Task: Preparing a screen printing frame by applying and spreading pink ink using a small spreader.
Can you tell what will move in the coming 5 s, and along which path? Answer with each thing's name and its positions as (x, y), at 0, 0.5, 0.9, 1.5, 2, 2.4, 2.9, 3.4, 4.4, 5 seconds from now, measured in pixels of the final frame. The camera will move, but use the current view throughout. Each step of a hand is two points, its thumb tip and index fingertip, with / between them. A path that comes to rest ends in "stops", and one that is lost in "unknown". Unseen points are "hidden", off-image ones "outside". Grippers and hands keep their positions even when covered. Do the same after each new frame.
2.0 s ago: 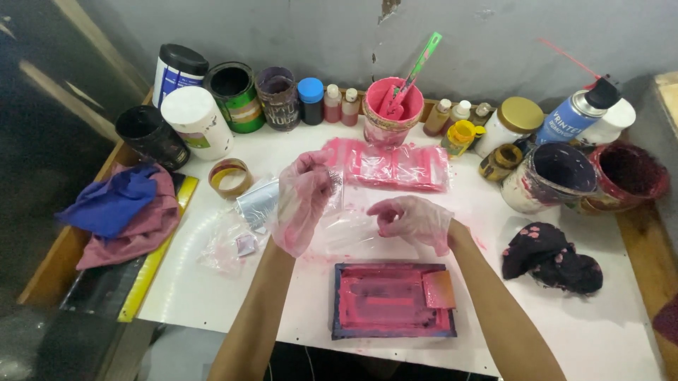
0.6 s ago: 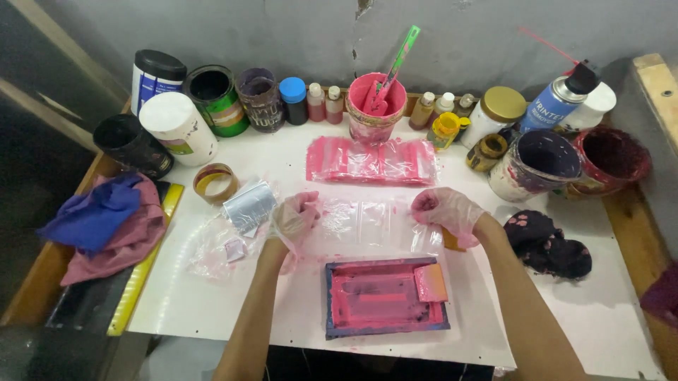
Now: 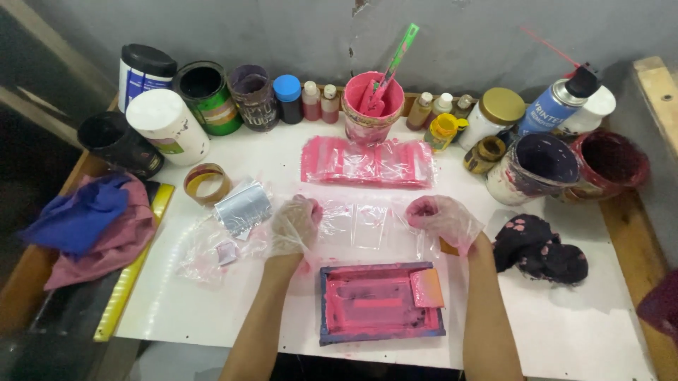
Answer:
left hand: (321, 210)/(317, 217) (328, 207)/(323, 207) (315, 206)/(317, 203) (311, 213)/(307, 194) (313, 213)/(306, 195) (310, 209)/(303, 193) (301, 193)/(291, 184) (351, 189)/(347, 179) (398, 186)/(394, 185) (431, 199)/(419, 167)
right hand: (405, 220)/(406, 209) (411, 220)/(412, 208) (416, 225)/(417, 211) (421, 227)/(423, 212) (423, 221)/(421, 209) (431, 215)/(430, 203) (477, 180)/(468, 202) (473, 196)/(473, 188) (477, 203)/(475, 190) (466, 228)/(415, 191)

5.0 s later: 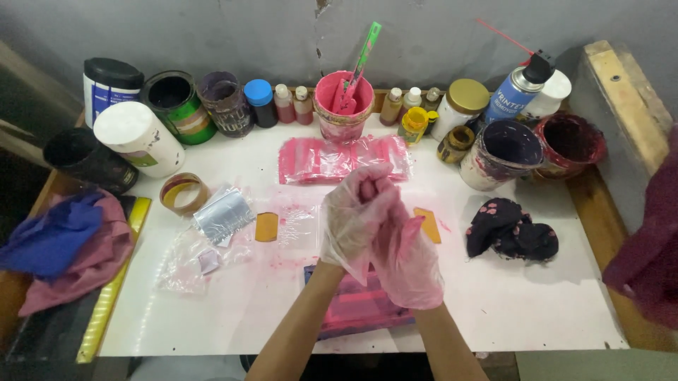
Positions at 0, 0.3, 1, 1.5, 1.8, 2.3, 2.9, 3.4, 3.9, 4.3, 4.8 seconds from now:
clear plastic sheet: (312, 226) (312, 226) (312, 226) (312, 226) (312, 226) (343, 230) (346, 227) (345, 234) stops
left hand: (395, 192)/(381, 162) (415, 250)/(412, 212) (331, 255)/(325, 253) (316, 279)/(310, 280) (319, 272)/(310, 274) (288, 210)/(284, 212) (288, 224)/(283, 211) (293, 224)/(290, 206) (294, 226)/(292, 207) (280, 200)/(273, 204) (298, 222)/(297, 206)
right hand: (429, 217)/(381, 185) (457, 188)/(434, 151) (417, 246)/(419, 242) (408, 251)/(404, 259) (415, 223)/(413, 217) (406, 209)/(405, 206) (410, 220)/(411, 214) (412, 216)/(414, 211) (408, 216)/(413, 210) (414, 213)/(416, 206) (414, 210)/(419, 202)

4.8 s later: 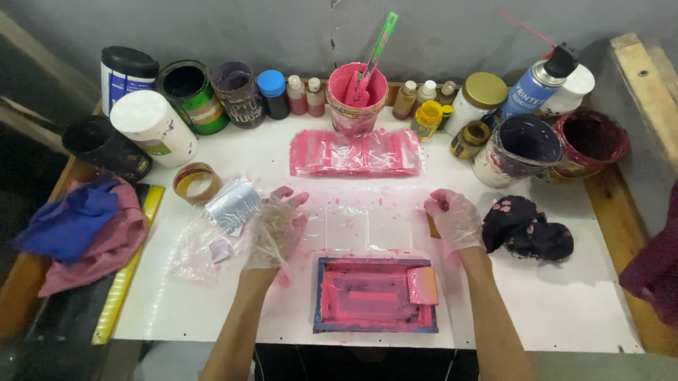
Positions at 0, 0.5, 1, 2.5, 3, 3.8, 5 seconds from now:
pink-inked screen printing frame: (376, 295) (376, 295) (376, 295) (376, 293) (378, 290) (380, 213) (358, 209)
small orange ink spreader: (423, 286) (423, 286) (423, 286) (423, 286) (423, 286) (423, 286) (370, 242)
left hand: (307, 215)/(307, 199) (342, 160)/(346, 151) (315, 154)/(316, 166) (262, 184)/(300, 216) (219, 192)/(243, 211) (356, 218)/(335, 187) (333, 205)/(328, 203)
right hand: (424, 205)/(430, 198) (346, 243)/(355, 223) (387, 216)/(381, 241) (371, 270)/(367, 264) (384, 267)/(389, 259) (398, 207)/(410, 199) (401, 240)/(401, 237)

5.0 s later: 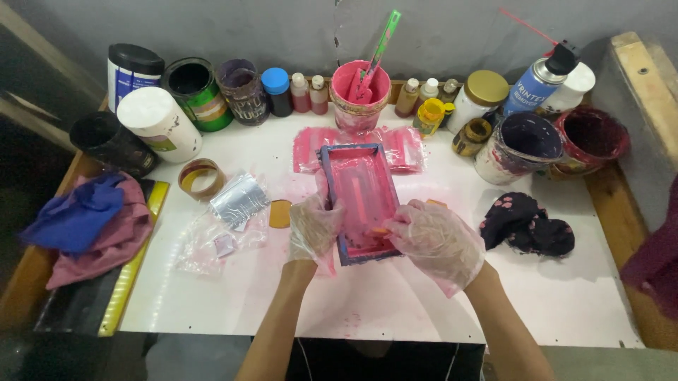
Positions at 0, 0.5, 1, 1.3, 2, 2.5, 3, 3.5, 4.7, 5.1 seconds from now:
pink-inked screen printing frame: (362, 203) (367, 205) (377, 205) (437, 168) (429, 209) (415, 222) (418, 233) (417, 235) (417, 226) (415, 227)
small orange ink spreader: (375, 234) (392, 205) (390, 202) (485, 119) (448, 166) (433, 176) (432, 187) (429, 190) (429, 183) (427, 184)
left hand: (338, 198)/(332, 196) (344, 204)/(331, 175) (357, 203)/(348, 186) (409, 163)/(394, 126) (408, 212)/(393, 221) (392, 221)/(377, 196) (398, 232)/(383, 199) (392, 234)/(381, 207) (394, 224)/(383, 196) (393, 225)/(382, 198)
right hand: (404, 234)/(405, 231) (399, 208)/(404, 214) (394, 205)/(401, 207) (484, 125)/(490, 126) (447, 167)/(457, 163) (435, 179)/(444, 174) (434, 191)/(442, 184) (429, 195)/(436, 188) (432, 185)/(438, 180) (430, 186)/(436, 181)

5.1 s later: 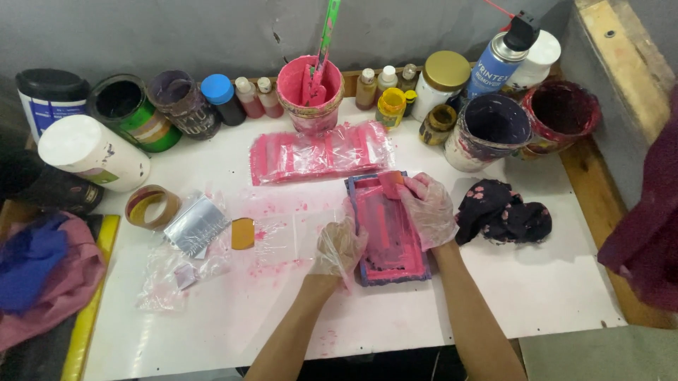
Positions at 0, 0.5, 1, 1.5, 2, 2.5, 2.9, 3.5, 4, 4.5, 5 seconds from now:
small orange ink spreader: (392, 184) (391, 184) (390, 184) (381, 186) (374, 193) (385, 253) (370, 193) (384, 264) (372, 192) (381, 265) (367, 200)
left hand: (364, 230)/(349, 202) (371, 231)/(347, 205) (361, 229)/(357, 182) (367, 258)/(360, 187) stops
right hand: (396, 186)/(402, 179) (397, 186)/(402, 181) (395, 186)/(402, 180) (388, 188)/(390, 184) (382, 196)/(385, 192) (397, 246)/(400, 241) (373, 203)/(377, 199) (400, 256)/(403, 251) (377, 197)/(380, 195) (395, 260)/(397, 255) (369, 214)/(373, 212)

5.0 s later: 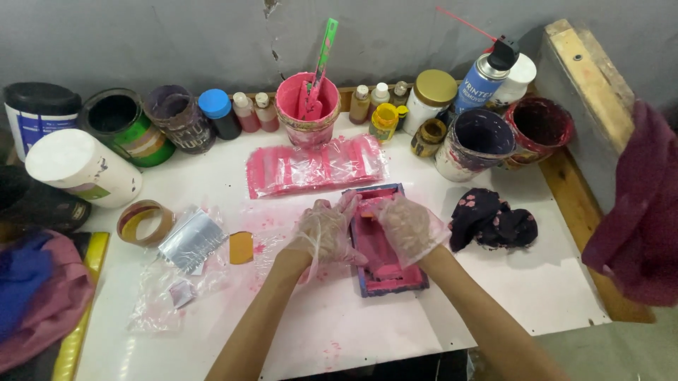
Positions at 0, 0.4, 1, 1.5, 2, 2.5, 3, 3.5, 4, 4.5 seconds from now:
small orange ink spreader: (368, 211) (374, 238) (373, 223) (376, 238) (377, 237) (373, 226) (380, 259) (370, 212) (383, 265) (373, 192)
right hand: (370, 224)/(373, 222) (378, 249)/(380, 247) (372, 229)/(382, 228) (381, 244)/(387, 243) (383, 245)/(387, 244) (374, 249)/(376, 229) (393, 284)/(383, 262) (375, 228)/(371, 228) (402, 267)/(391, 258) (383, 192)/(380, 181)

